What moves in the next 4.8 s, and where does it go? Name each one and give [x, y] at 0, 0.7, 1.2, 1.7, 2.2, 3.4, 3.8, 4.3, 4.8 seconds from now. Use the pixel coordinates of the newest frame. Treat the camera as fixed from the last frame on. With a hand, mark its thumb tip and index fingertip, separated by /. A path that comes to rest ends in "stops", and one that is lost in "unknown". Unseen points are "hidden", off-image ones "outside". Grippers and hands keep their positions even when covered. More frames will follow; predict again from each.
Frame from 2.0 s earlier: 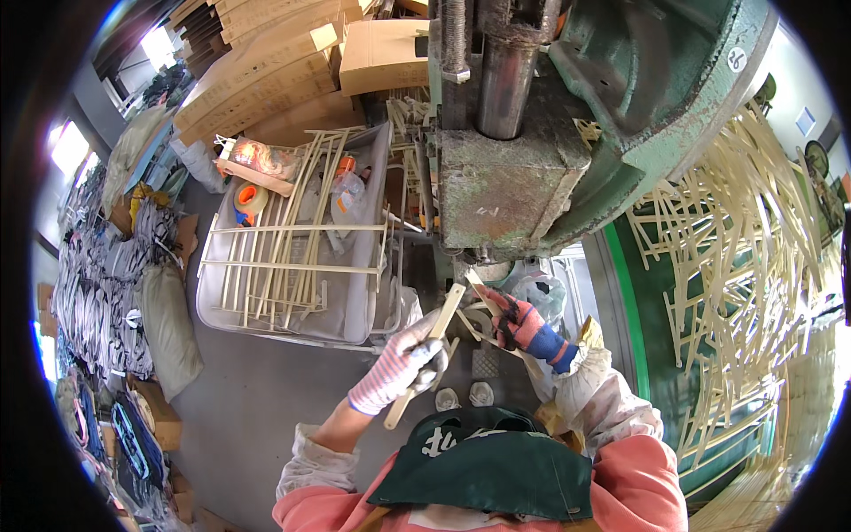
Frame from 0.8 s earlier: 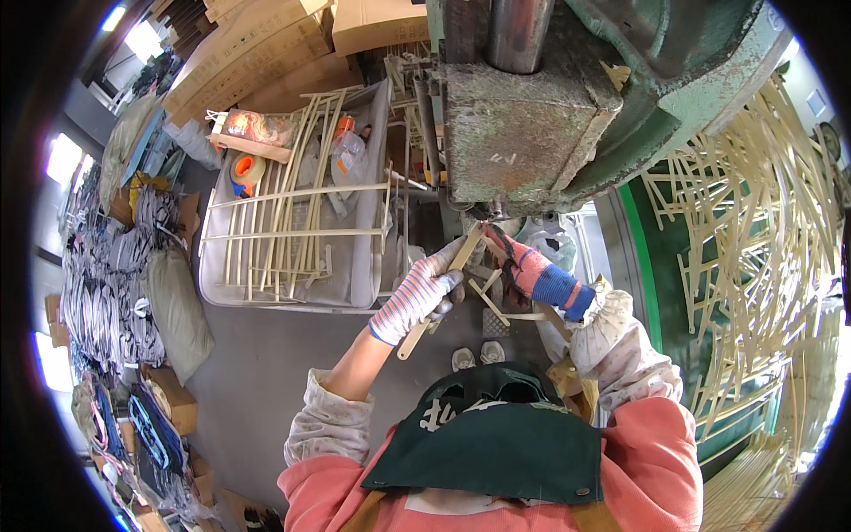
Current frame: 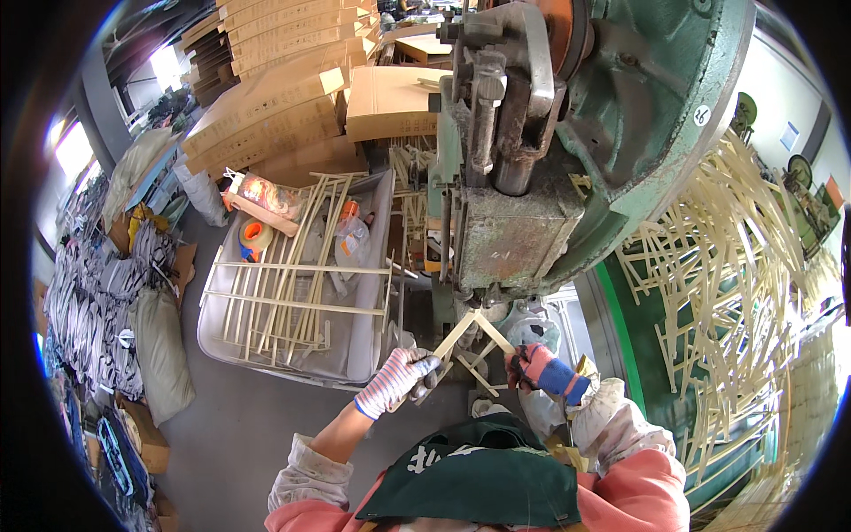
cream hinged metal rack: [475, 340] [459, 383] [392, 455] [473, 478] [472, 384] [476, 363] [478, 363] [473, 363] [477, 370]
left hand: [436, 362]/[440, 369] [423, 385]/[398, 384] [192, 442]/[201, 450] [329, 446]/[337, 437] [460, 335]/[462, 344] [479, 319]/[476, 326] [477, 316]/[475, 325] [459, 329]/[461, 315] [462, 325]/[465, 314]
right hand: [513, 361]/[507, 368] [512, 380]/[502, 387] [575, 384]/[547, 379] [542, 445]/[523, 437] [507, 369]/[500, 351] [484, 315]/[490, 314] [489, 312]/[494, 310] [473, 318]/[475, 320] [475, 323]/[472, 320]

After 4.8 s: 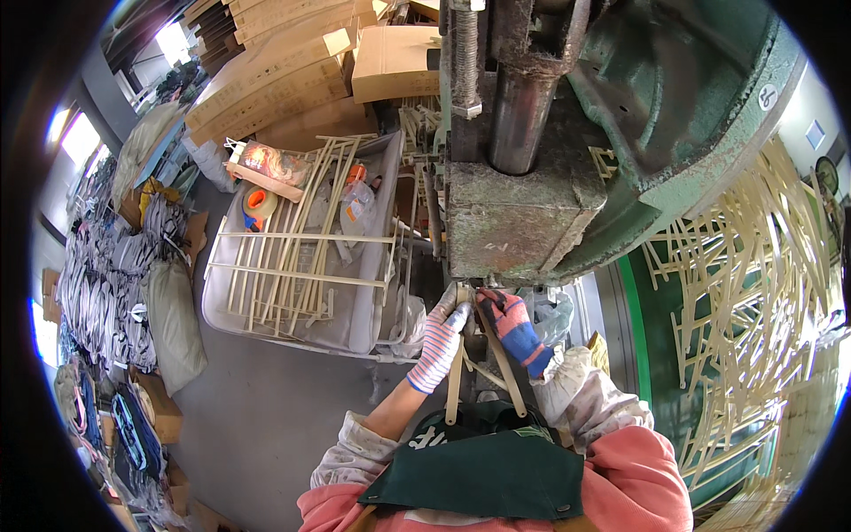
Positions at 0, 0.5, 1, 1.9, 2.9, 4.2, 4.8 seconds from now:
cream hinged metal rack: [479, 351] [479, 344] [479, 340] [479, 327] [485, 382] [739, 374] [833, 319]
left hand: [465, 304]/[469, 291] [466, 305]/[471, 289] [471, 305]/[479, 292] [432, 353]/[439, 355] [415, 410]/[417, 390] [724, 509]/[725, 505] [833, 334]/[836, 331]
right hand: [481, 300]/[478, 296] [491, 286]/[474, 291] [485, 296]/[488, 293] [523, 332]/[522, 339] [575, 413]/[582, 393] outside [800, 389]/[820, 391]

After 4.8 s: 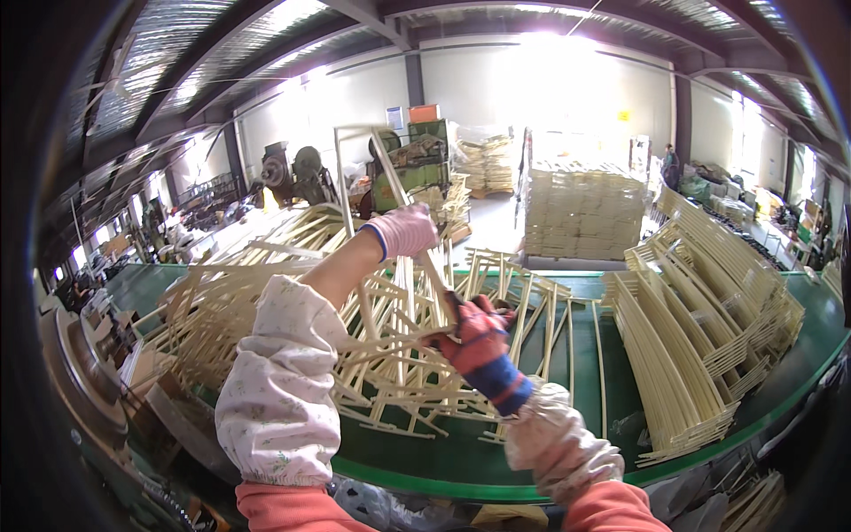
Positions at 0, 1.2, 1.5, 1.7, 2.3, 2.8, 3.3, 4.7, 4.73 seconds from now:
cream hinged metal rack: [406, 246] [416, 291] [427, 311] [440, 307] stops
cream two-bar metal frame: [585, 366] [587, 374] [596, 371] [593, 369] [607, 372] [599, 378] [608, 375] [626, 324] [626, 323]
left hand: [417, 251]/[417, 244] [407, 293]/[415, 282] [416, 300]/[416, 283] [472, 338]/[481, 324] [509, 423]/[509, 421] [502, 419]/[500, 418] [547, 441]/[548, 421] [567, 408]/[571, 386] [566, 406]/[570, 387]
right hand: [426, 342]/[449, 298] [569, 464]/[575, 443] [595, 449]/[593, 442] [580, 449]/[582, 443] [606, 447]/[605, 442] [594, 456]/[592, 452] [639, 437]/[645, 414] [645, 372]/[647, 356] [644, 373]/[646, 357]

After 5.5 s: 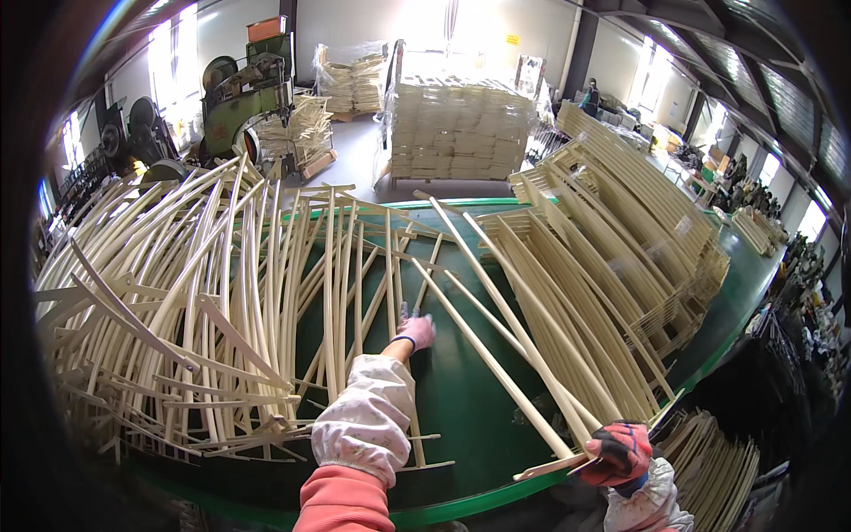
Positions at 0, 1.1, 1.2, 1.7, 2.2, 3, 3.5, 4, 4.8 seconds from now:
cream two-bar metal frame: [512, 339] outside outside outside outside hidden hidden [361, 506] hidden
cream two-bar metal frame: [396, 326] outside outside hidden hidden hidden hidden hidden hidden
left hand: [426, 324]/[428, 322] outside outside unknown
right hand: [568, 468]/[585, 443] [635, 384]/[648, 357] [553, 490]/[554, 460] unknown

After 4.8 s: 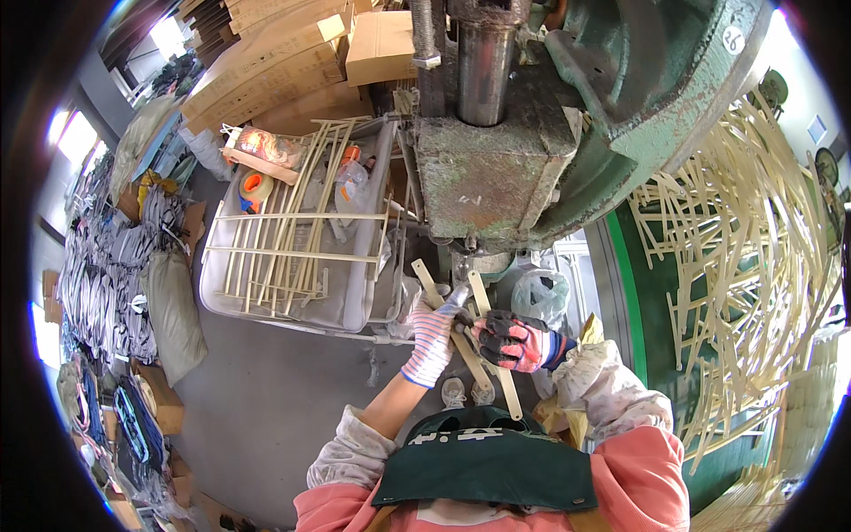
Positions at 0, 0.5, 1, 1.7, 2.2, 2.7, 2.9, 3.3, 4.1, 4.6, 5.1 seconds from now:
cream two-bar metal frame: [495, 343] [494, 329] [482, 328] [483, 326] [483, 323] [487, 319] [490, 322] [490, 315] [498, 288] [414, 410] [420, 379]
cream two-bar metal frame: [449, 323] [450, 301] [438, 313] [430, 331] [431, 329] [431, 322] [427, 319] [426, 316] [430, 292] [373, 346] [391, 421]
left hand: [463, 292]/[447, 292] [467, 272]/[451, 272] [451, 284]/[446, 276] [444, 307]/[441, 272] [448, 308]/[450, 273] [455, 303]/[458, 265] [449, 301]/[453, 264] [429, 314]/[432, 315] [421, 309]/[419, 316] [320, 339]/[306, 326] [235, 405]/[244, 403]
right hand: [495, 338]/[474, 329] [509, 292]/[498, 286] [478, 262]/[477, 255] [495, 239]/[483, 239] [471, 252]/[469, 243] [491, 254]/[480, 255] [500, 257]/[491, 253] [496, 339]/[489, 333] [513, 318]/[511, 315] [569, 324]/[567, 323] [619, 374]/[609, 373]

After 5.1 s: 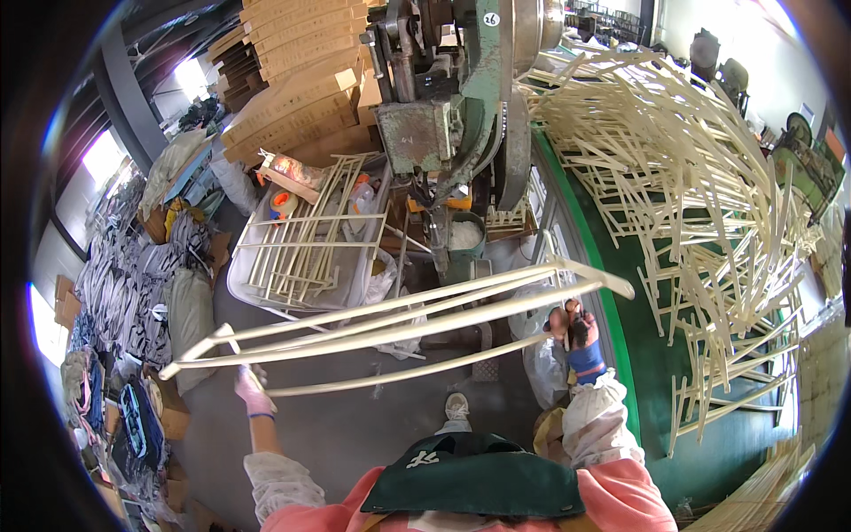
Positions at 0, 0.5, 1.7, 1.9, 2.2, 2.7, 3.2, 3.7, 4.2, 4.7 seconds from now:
cream two-bar metal frame: [399, 319] [423, 375] [465, 266] [474, 288] [479, 291] [481, 293] [476, 301] [468, 299] [461, 291] [464, 264]
cream two-bar metal frame: [372, 356] [384, 419] [428, 275] [425, 279] [424, 275] [427, 276] [412, 272] [407, 268] [406, 268] [414, 266]
left hand: [243, 358]/[251, 362] [361, 378]/[380, 374] [446, 236]/[441, 245] [437, 242]/[440, 240] [427, 239]/[428, 229] [432, 241]/[432, 228] [429, 236]/[434, 227] [430, 236]/[437, 233] [433, 237]/[440, 232] [408, 277]/[413, 288]
right hand: [574, 311]/[565, 313] [473, 352]/[471, 354] [480, 260]/[479, 258] [460, 248]/[455, 240] [457, 243]/[455, 237] [448, 249]/[455, 250] [458, 256]/[457, 258] [457, 251]/[456, 256] [450, 250]/[448, 249] [475, 279]/[473, 275]

